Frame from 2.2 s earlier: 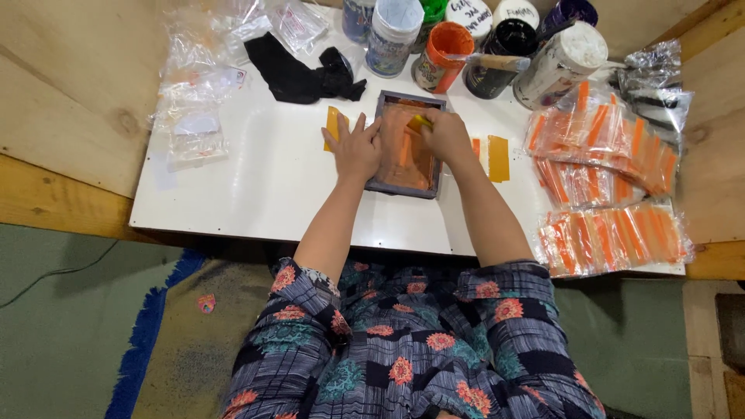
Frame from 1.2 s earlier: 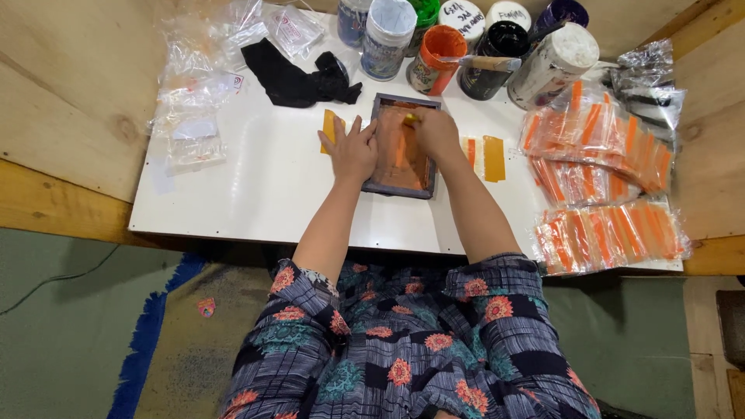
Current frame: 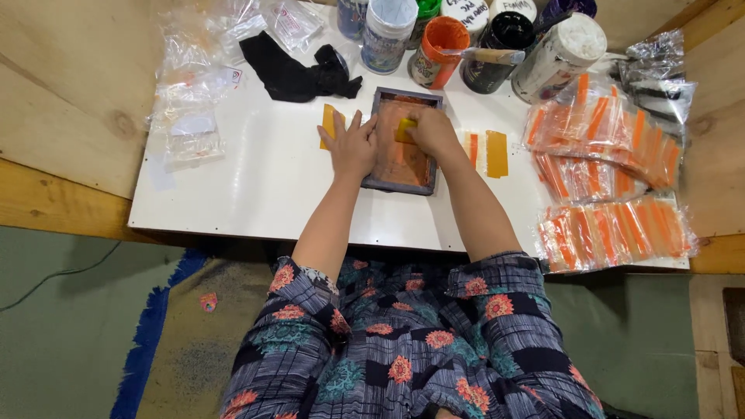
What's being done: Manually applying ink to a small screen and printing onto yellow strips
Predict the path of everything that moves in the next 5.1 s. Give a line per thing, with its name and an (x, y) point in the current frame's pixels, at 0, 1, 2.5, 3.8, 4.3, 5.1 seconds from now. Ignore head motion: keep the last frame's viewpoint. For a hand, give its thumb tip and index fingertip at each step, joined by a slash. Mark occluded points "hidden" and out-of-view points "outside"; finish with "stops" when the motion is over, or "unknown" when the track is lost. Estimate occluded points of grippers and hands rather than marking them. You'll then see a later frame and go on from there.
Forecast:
small yellow squeegee: (406, 129) (405, 116) (401, 166) (428, 144) (447, 153) (444, 154)
left hand: (371, 134)/(376, 118) (370, 133)/(376, 117) (371, 134)/(377, 118) (370, 133)/(375, 118) (370, 133)/(373, 118) (438, 195)/(428, 157)
right hand: (406, 130)/(406, 121) (409, 119)/(411, 111) (406, 170)/(409, 172) (432, 143)/(433, 138) (454, 150)/(451, 137) (452, 150)/(451, 136)

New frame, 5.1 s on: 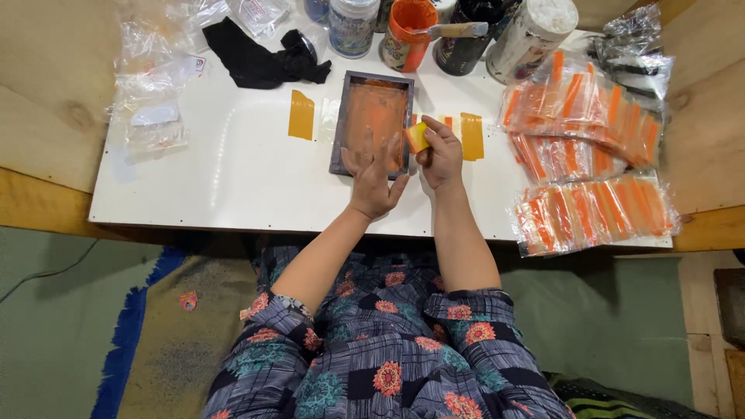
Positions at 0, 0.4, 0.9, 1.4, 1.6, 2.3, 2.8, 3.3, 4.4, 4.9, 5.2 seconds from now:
small yellow squeegee: (418, 137) (412, 135) (410, 135) (409, 136) (409, 136) (411, 135) (423, 131) (423, 131) (425, 126) (433, 125) (433, 126)
black cloth: (262, 62) (262, 62) (262, 62) (262, 62) (262, 62) (262, 62) (262, 62) (262, 62) (284, 76) (248, 107) (269, 102)
left hand: (408, 177)/(395, 137) (408, 176)/(389, 133) (406, 177)/(390, 132) (407, 175)/(392, 134) (405, 171)/(384, 132) (395, 162)/(378, 139) (349, 148)/(319, 129) (352, 140)/(317, 124) (246, 79)/(254, 94) (199, 105)/(188, 100) (292, 118)/(284, 119)
right hand: (426, 133)/(424, 119) (422, 131)/(426, 114) (420, 132)/(424, 115) (418, 132)/(423, 115) (418, 133)/(423, 116) (421, 133)/(425, 117) (430, 130)/(431, 117) (430, 129)/(432, 116) (432, 124)/(436, 112) (441, 122)/(441, 110) (442, 122)/(439, 111)

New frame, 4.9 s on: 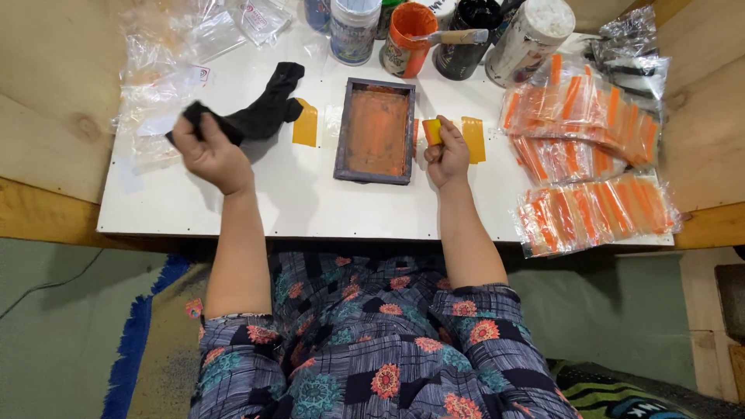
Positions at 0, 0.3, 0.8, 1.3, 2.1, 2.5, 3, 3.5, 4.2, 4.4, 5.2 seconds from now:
small yellow squeegee: (433, 132) (433, 132) (423, 133) (394, 159) (395, 131) (377, 130) (378, 107) (394, 125) (373, 116) (378, 133) (394, 108)
black cloth: (251, 118) (272, 113) (268, 117) (272, 127) stops
left hand: (204, 117)/(193, 112) (295, 128)/(287, 129) (322, 128)/(294, 109) (348, 138)/(354, 121) (340, 137)/(338, 107) stops
right hand: (441, 128)/(441, 116) (442, 128)/(439, 117) (426, 132)/(431, 117) (397, 158)/(388, 143) (396, 132)/(391, 116) (379, 129)/(370, 114) (383, 102)/(374, 93) (397, 117)/(401, 123) (376, 120)/(376, 116) (381, 135)/(378, 131) (400, 109)/(397, 103)

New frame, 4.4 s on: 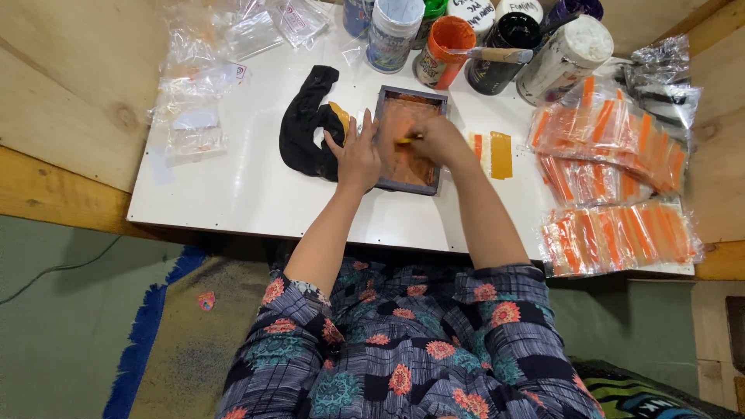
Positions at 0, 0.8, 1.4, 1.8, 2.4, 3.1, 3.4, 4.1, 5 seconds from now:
small yellow squeegee: (406, 140) (424, 116) (441, 151) (438, 162) (437, 163) (440, 165) (441, 164) (447, 161) (453, 164)
left hand: (369, 144)/(368, 111) (370, 146)/(367, 110) (370, 141)/(366, 125) (407, 175)/(417, 154) (408, 175)/(423, 154) (409, 168)/(398, 146) (384, 160)/(370, 137) (342, 141)/(329, 127) (327, 138)/(322, 132)
right hand: (410, 142)/(407, 137) (430, 117)/(428, 111) (452, 149)/(452, 139) (450, 162)/(455, 150) (450, 163)/(453, 151) (452, 162)/(454, 151) (453, 161)/(454, 152) (456, 159)/(457, 149) (459, 158)/(454, 147)

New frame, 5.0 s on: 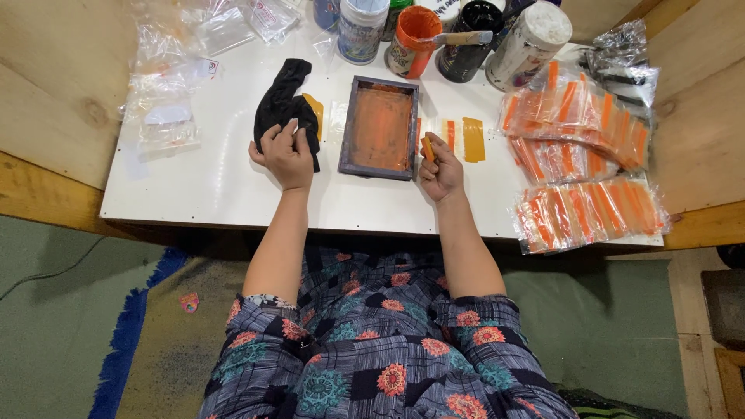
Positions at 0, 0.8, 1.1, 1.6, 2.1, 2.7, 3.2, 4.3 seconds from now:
small yellow squeegee: (427, 149) (420, 145) (419, 145) (419, 144) (419, 145) (422, 143) (394, 122) (383, 129)
black cloth: (281, 112) (280, 115) (280, 115) (280, 115) (282, 110) (289, 113) (299, 117) (296, 118)
left hand: (302, 127)/(296, 122) (400, 166)/(404, 142) (401, 167)/(408, 142) (397, 166)/(402, 140) (296, 134)/(289, 122) (303, 134)/(304, 134) (356, 127)/(351, 119) (345, 138)/(354, 127)
right hand: (432, 143)/(428, 133) (429, 143)/(431, 132) (428, 144)/(430, 131) (428, 143)/(431, 131) (428, 143)/(432, 130) (431, 141)/(435, 130) (398, 124)/(396, 114) (391, 136)/(393, 137)

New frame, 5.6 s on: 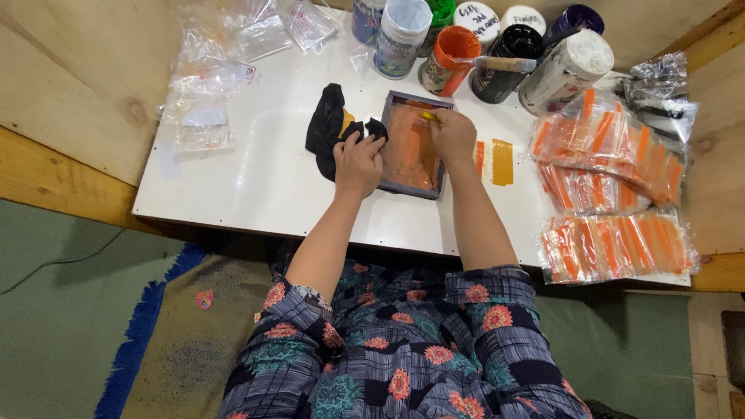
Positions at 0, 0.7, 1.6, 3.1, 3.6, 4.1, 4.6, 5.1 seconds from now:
small yellow squeegee: (428, 116) (422, 113) (417, 110) (423, 141) (431, 122) (408, 156) (428, 126) (408, 156)
right hand: (430, 121)/(429, 114) (428, 116)/(423, 109) (423, 115)/(420, 109) (428, 145)/(430, 140) (434, 126)/(435, 118) (417, 164)/(415, 161) (430, 129)/(428, 123) (416, 165)/(412, 157)

